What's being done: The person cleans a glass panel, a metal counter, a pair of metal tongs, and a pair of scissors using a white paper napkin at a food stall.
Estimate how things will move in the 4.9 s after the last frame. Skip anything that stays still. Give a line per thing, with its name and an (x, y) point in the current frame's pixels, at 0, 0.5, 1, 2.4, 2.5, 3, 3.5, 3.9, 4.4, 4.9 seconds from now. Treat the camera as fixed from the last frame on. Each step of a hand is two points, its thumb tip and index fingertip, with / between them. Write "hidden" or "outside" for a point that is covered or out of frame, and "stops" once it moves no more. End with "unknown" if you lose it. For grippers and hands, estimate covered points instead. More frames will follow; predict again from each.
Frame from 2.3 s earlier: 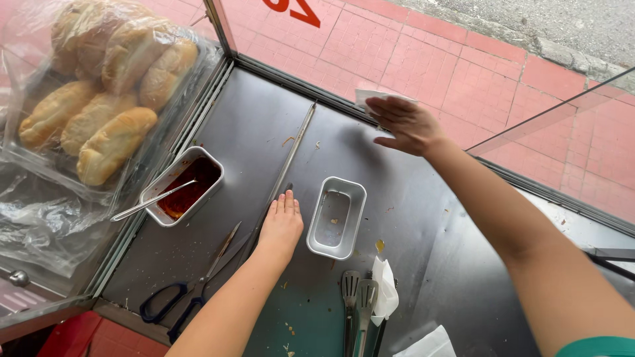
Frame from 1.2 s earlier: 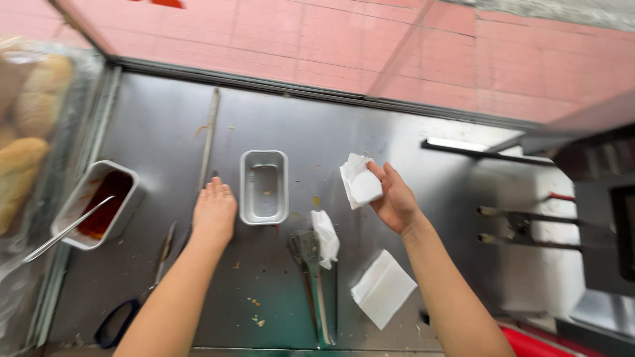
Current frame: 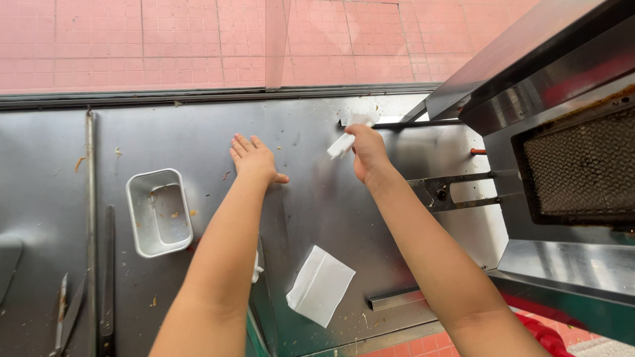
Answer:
small crumpled white paper napkin: (344, 141) (445, 81) (436, 87) (307, 102) (325, 99) (356, 107) (420, 95) (330, 110) stops
right hand: (348, 126)/(347, 124) (395, 85)/(433, 86) (412, 85)/(446, 88) (315, 110)/(310, 106) (326, 109)/(328, 110) (362, 103)/(359, 97) (396, 106)/(403, 96) (337, 108)/(337, 104) (361, 108)/(370, 109) (330, 115)/(330, 106)

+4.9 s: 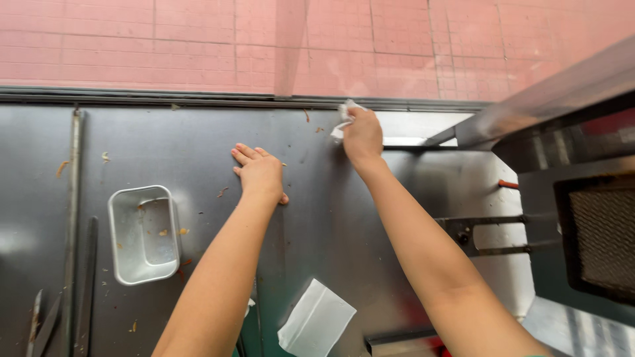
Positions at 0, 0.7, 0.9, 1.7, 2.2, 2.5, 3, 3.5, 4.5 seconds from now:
small crumpled white paper napkin: (344, 118) (295, 116) (265, 116) (315, 153) (243, 175) (276, 174) (280, 180) stops
large creased white paper napkin: (249, 306) (249, 306) (249, 306) (249, 306) (249, 306) (249, 306) (227, 297) (302, 312) (330, 316)
flat folded white paper napkin: (316, 319) (316, 319) (316, 319) (316, 319) (316, 319) (316, 319) (316, 319) (316, 319) (355, 326)
left hand: (280, 201)/(251, 144) (281, 200)/(253, 144) (279, 200)/(253, 143) (258, 194)/(242, 181) (160, 252)/(163, 236) (58, 335)/(64, 319) outside outside outside
right hand: (346, 125)/(347, 115) (295, 120)/(287, 108) (273, 120)/(261, 110) (323, 151)/(320, 139) (253, 173)/(241, 163) (284, 174)/(274, 163) (229, 301)/(243, 289) (328, 332)/(334, 328) outside/(327, 351)

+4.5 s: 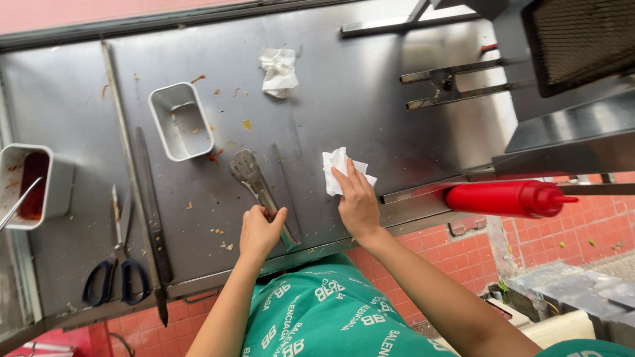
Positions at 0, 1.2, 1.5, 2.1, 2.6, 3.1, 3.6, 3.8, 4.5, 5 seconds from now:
small crumpled white paper napkin: (279, 72) (273, 59) (265, 92) (308, 152) (271, 181) (301, 136) (332, 127) (310, 136) (301, 116) (345, 93)
large creased white paper napkin: (338, 169) (393, 177) (406, 180) stops
flat folded white paper napkin: (361, 177) (380, 195) stops
metal tongs with slotted heads: (263, 196) (262, 197) (252, 202) (231, 195) (274, 172) (276, 176) (252, 171) (253, 176) (271, 177) (267, 184)
left hand: (286, 210)/(269, 216) (278, 211)/(268, 221) (265, 216)/(255, 221) (240, 213)/(237, 208) (271, 214)/(259, 203) (269, 216)/(255, 210) (246, 214)/(237, 209) (249, 214)/(237, 209) (258, 219)/(248, 211) (264, 215)/(259, 213)
right hand: (345, 190)/(335, 167) (251, 80)/(247, 58) (265, 107)/(254, 91) (321, 151)/(311, 130) (276, 192)/(297, 166) (294, 128)/(331, 107) (335, 126)/(337, 116) (312, 144)/(315, 133) (291, 138)/(293, 125) (341, 103)/(355, 90)

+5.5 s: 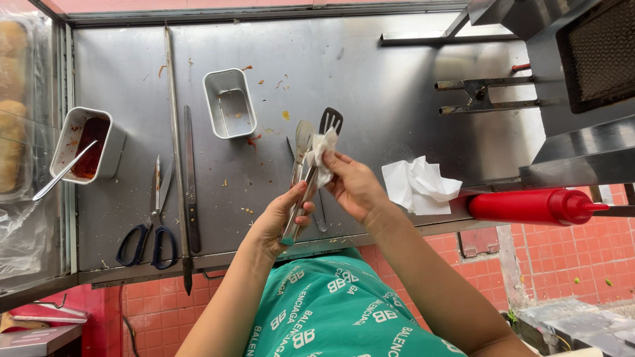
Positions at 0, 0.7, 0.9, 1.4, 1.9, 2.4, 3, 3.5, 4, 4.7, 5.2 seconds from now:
small crumpled white paper napkin: (322, 152) (378, 112) (339, 147) (329, 156) (328, 163) (327, 153) (331, 125) (353, 135) (316, 156) (302, 164) (318, 134)
metal tongs with slotted heads: (308, 176) (291, 177) (297, 173) (297, 167) (309, 164) (334, 180) (326, 170) (287, 173) (296, 171) (300, 173) (321, 176)
left hand: (301, 182)/(309, 188) (277, 183)/(292, 194) (278, 175)/(296, 178) (308, 179)/(317, 198) (307, 187)/(322, 193) (321, 202)/(321, 215) (319, 189)/(324, 207) (292, 193)/(304, 206) (301, 193)/(312, 203) (305, 198)/(316, 205) (317, 194)/(321, 215)
right hand: (332, 153)/(322, 152) (382, 110)/(379, 108) (347, 149)/(344, 145) (335, 166)/(329, 157) (341, 161)/(324, 166) (329, 158)/(324, 162) (338, 117)/(336, 132) (348, 132)/(349, 125) (316, 165)/(310, 170) (315, 160)/(315, 156) (329, 134)/(331, 135)

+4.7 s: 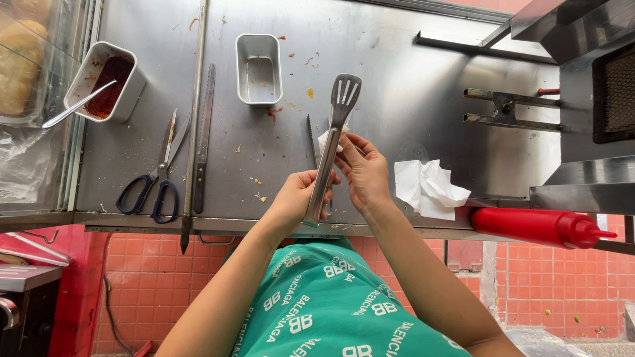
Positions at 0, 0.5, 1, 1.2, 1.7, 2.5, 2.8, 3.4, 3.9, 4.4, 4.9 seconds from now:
small crumpled white paper napkin: (331, 141) (350, 116) (415, 84) (341, 118) (328, 142) (338, 124) (391, 145) (406, 204) (444, 223) (482, 206) (490, 201)
metal tongs with slotted heads: (330, 149) (350, 157) (314, 173) (305, 167) (302, 168) (296, 171) (288, 179) (380, 157) (440, 183) (490, 181) (495, 174)
left hand: (331, 174)/(339, 184) (342, 174)/(341, 195) (301, 180)/(292, 188) (292, 169)/(285, 175) (289, 163)/(286, 164) (275, 179)/(278, 188) (271, 193)/(274, 202) (373, 174)/(377, 181) (414, 199)/(419, 201) (366, 181)/(373, 183) (358, 183)/(366, 187)
right hand: (346, 139)/(346, 136) (361, 117)/(362, 119) (422, 82)/(427, 74) (351, 120)/(348, 105) (331, 145)/(327, 137) (349, 110)/(342, 99) (388, 145)/(384, 137) (419, 201)/(410, 197) (441, 217)/(443, 207) (482, 207)/(488, 199) (490, 205)/(496, 194)

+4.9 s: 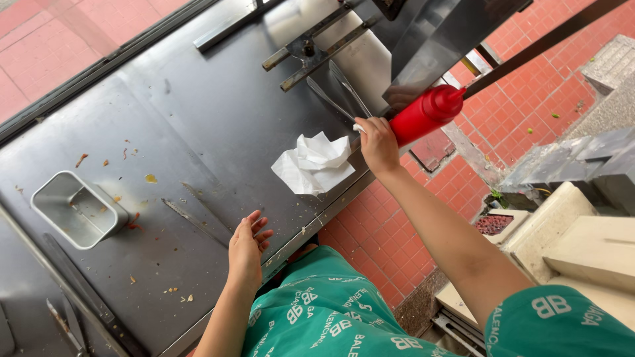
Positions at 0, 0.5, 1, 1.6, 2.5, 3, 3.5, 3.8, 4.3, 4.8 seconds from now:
small crumpled white paper napkin: (358, 128) (371, 164) (383, 135) (239, 196) (200, 186) (224, 151) (201, 202) (192, 208) (187, 155) (184, 167)
narrow serrated metal tongs: (201, 217) (201, 217) (201, 217) (178, 229) (188, 232) (184, 229) (188, 245) (191, 240) (202, 237) (191, 237)
left hand: (247, 220)/(260, 213) (249, 220)/(263, 214) (228, 222)/(225, 219) (187, 259)/(191, 260) (198, 267)/(185, 270) (198, 265)/(187, 268) (176, 265)/(196, 248) (178, 267)/(198, 249) (190, 274)/(209, 269) (182, 283)/(199, 282)
right hand: (361, 131)/(357, 118) (366, 164)/(365, 154) (380, 133)/(383, 125) (238, 187)/(240, 188) (196, 187)/(197, 199) (221, 149)/(227, 156) (202, 202)/(197, 215) (199, 201)/(196, 217) (189, 141)/(184, 157) (180, 167)/(183, 181)

